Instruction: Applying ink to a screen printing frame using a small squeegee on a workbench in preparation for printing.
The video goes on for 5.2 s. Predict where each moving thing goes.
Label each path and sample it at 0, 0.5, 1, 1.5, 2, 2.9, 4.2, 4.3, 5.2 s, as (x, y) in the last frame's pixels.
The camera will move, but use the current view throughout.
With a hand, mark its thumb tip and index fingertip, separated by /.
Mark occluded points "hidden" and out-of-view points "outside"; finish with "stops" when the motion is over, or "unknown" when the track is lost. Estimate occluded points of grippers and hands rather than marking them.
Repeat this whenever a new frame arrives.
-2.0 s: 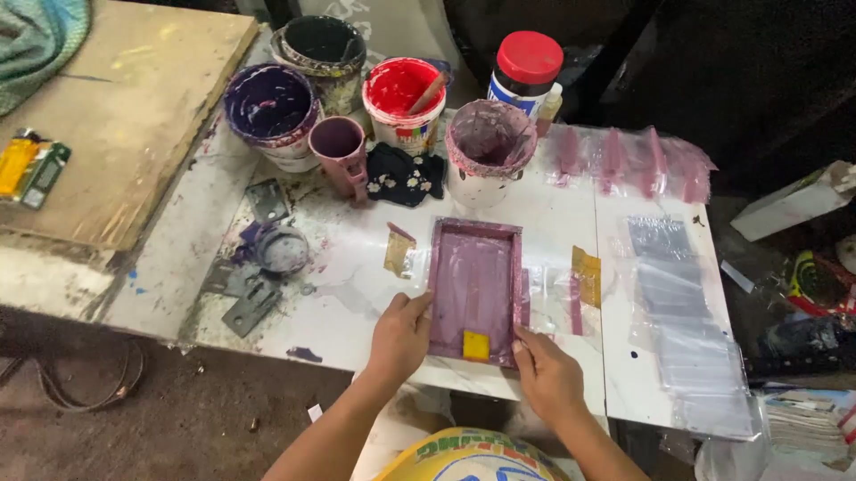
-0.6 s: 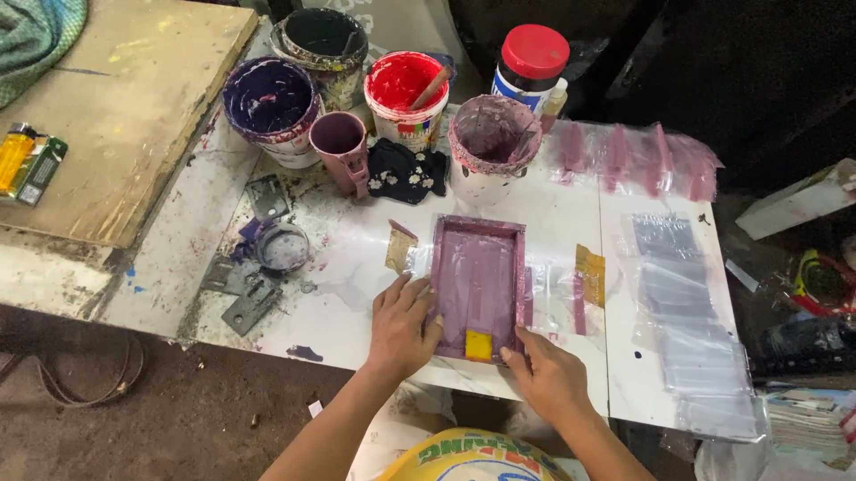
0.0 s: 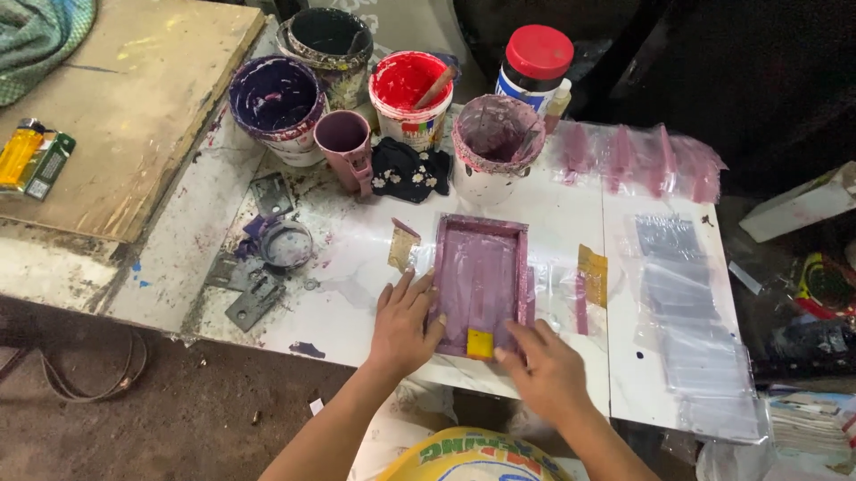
small yellow squeegee: (480, 343) (480, 343) (490, 313) (482, 323) (490, 343) (494, 237) (493, 248) (495, 241) (491, 241)
left hand: (440, 318)/(438, 294) (444, 321)/(437, 291) (466, 345)/(437, 290) (466, 360)/(437, 291) (465, 356)/(439, 291) stops
right hand: (498, 349)/(505, 321) (478, 363)/(479, 340) (489, 312)/(491, 307) (480, 324)/(485, 331) (491, 348)/(498, 349) (488, 240)/(494, 235) (485, 251)/(489, 249) (491, 243)/(496, 242) (489, 243)/(489, 243)

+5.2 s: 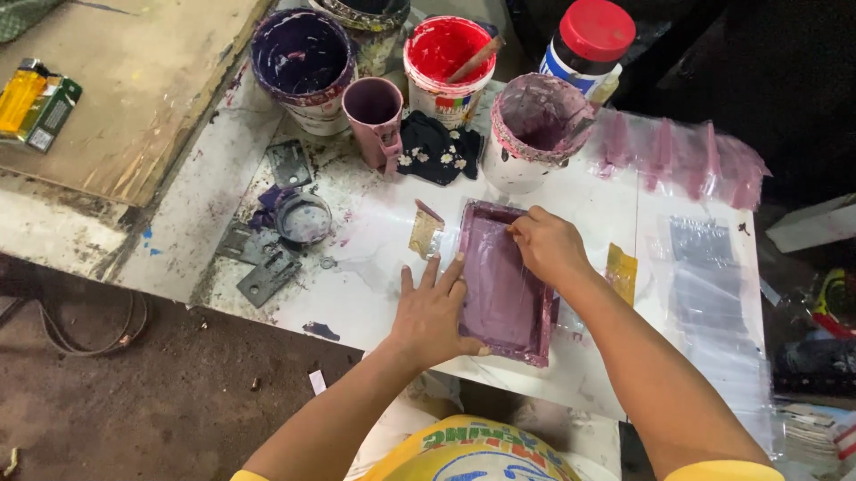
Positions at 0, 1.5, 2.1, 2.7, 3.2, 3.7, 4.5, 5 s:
small yellow squeegee: (516, 231) (504, 316) (526, 273) (517, 228) (498, 321) (520, 239) (514, 226) (499, 324)
right hand: (517, 235)/(517, 235) (504, 320)/(503, 321) (523, 276)/(525, 277) (511, 231)/(512, 228) (506, 324)/(501, 327) (516, 243)/(518, 243) (509, 229)/(511, 227) (501, 334)/(495, 328)

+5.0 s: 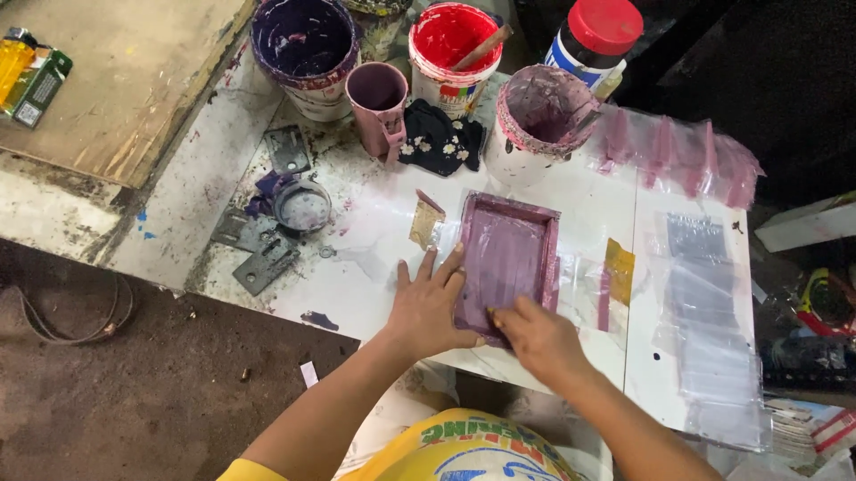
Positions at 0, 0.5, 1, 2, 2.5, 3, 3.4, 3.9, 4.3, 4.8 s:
small yellow squeegee: (498, 317) (524, 251) (512, 265) (503, 324) (510, 221) (496, 315) (526, 223) (503, 306) (513, 232) (501, 306)
right hand: (499, 327)/(493, 320) (523, 253)/(525, 250) (506, 268)/(510, 266) (506, 321)/(506, 326) (509, 224)/(511, 223) (501, 320)/(499, 321) (524, 226)/(526, 227) (499, 307)/(503, 303) (507, 237)/(512, 231) (503, 306)/(503, 302)

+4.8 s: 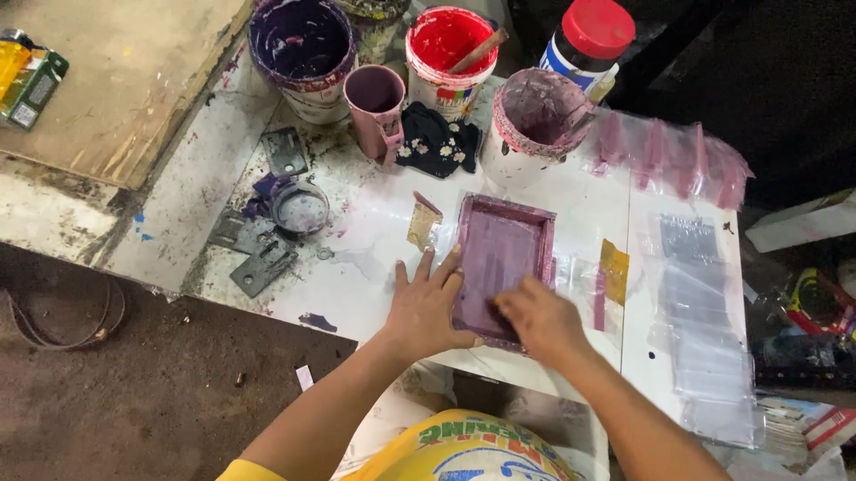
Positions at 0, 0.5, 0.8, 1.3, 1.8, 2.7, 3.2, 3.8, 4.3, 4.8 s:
small yellow squeegee: (499, 306) (508, 229) (498, 307) (501, 228) (508, 302) (499, 300) (506, 252) (514, 232) (489, 308) (524, 224)
right hand: (500, 306)/(500, 303) (504, 240)/(505, 235) (497, 323)/(492, 319) (498, 231)/(499, 228) (510, 302)/(508, 301) (495, 304)/(498, 299) (505, 260)/(507, 257) (513, 234)/(515, 231) (491, 318)/(488, 314) (527, 225)/(525, 223)

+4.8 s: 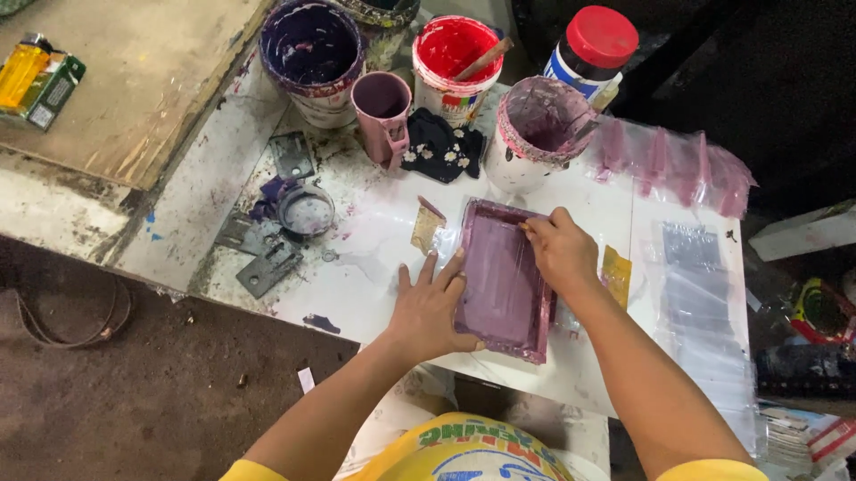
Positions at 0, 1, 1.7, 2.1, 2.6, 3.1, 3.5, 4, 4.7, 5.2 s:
small yellow squeegee: (527, 228) (513, 299) (497, 317) (518, 228) (491, 314) (522, 281) (505, 326) (504, 277) (499, 324) (527, 237)
right hand: (530, 230)/(529, 228) (510, 299)/(512, 295) (501, 328)/(494, 324) (517, 233)/(520, 227) (498, 321)/(499, 323) (522, 285)/(527, 280) (499, 332)/(497, 326) (504, 275)/(506, 274) (504, 333)/(499, 322) (526, 243)/(529, 238)

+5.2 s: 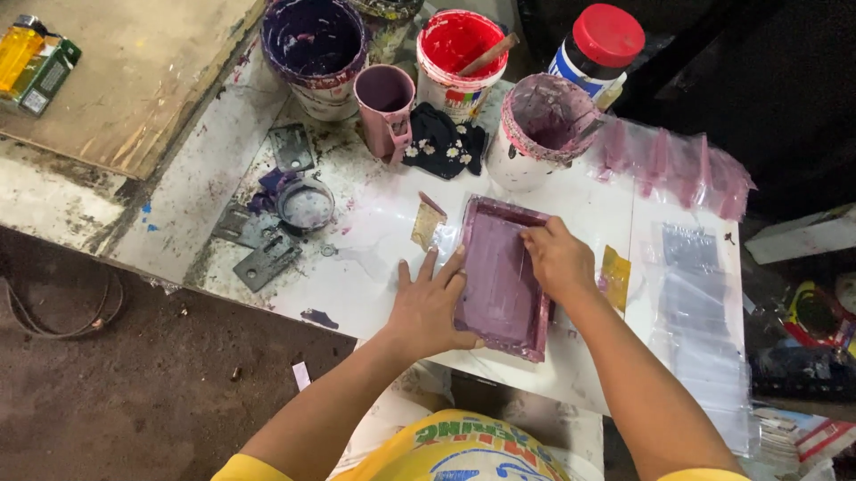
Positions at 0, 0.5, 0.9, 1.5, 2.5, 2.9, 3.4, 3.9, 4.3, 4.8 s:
small yellow squeegee: (527, 237) (505, 296) (506, 237) (528, 236) (516, 226) (493, 325) (503, 220) (493, 331) (526, 242) (517, 309)
right hand: (526, 242)/(529, 237) (501, 298)/(503, 295) (504, 242)/(505, 240) (527, 238)/(529, 235) (514, 229)/(515, 227) (498, 335)/(495, 328) (500, 222)/(503, 221) (504, 340)/(503, 341) (527, 244)/(529, 246) (509, 320)/(508, 314)

